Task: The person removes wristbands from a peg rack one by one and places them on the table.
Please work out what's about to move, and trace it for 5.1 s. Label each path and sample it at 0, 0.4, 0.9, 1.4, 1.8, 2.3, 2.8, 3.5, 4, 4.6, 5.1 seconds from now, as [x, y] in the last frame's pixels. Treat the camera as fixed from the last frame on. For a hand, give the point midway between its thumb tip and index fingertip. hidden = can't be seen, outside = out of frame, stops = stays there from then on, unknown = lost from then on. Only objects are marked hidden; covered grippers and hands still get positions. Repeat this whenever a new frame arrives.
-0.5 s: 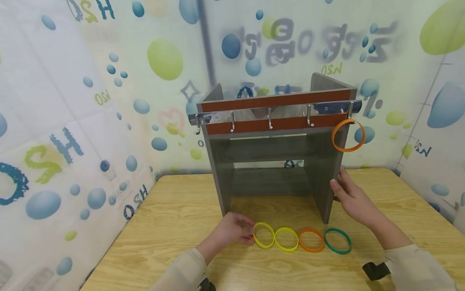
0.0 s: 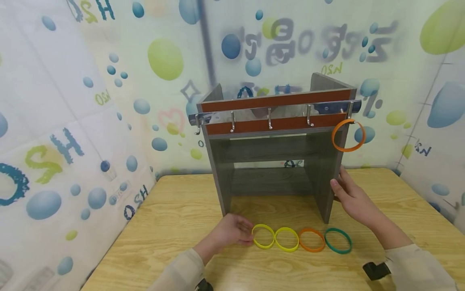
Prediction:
orange wristband: [348, 136] [348, 136] [348, 136] [348, 136] [348, 136] [348, 136] [352, 136] [361, 126] [368, 130] [349, 169] [258, 200]
left hand: [250, 234] [250, 236] [252, 228] [284, 193] [320, 162] [335, 148] [339, 142] [344, 131] [349, 135] [330, 173] [244, 199]

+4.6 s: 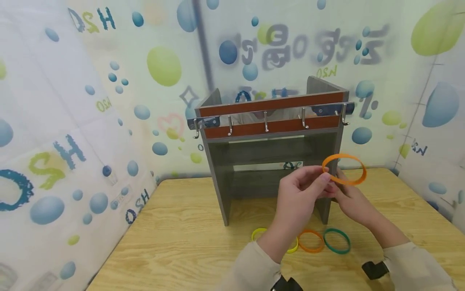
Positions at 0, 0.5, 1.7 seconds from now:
orange wristband: [344, 170] [257, 202] [238, 234]
left hand: [325, 174] [243, 201] [223, 233]

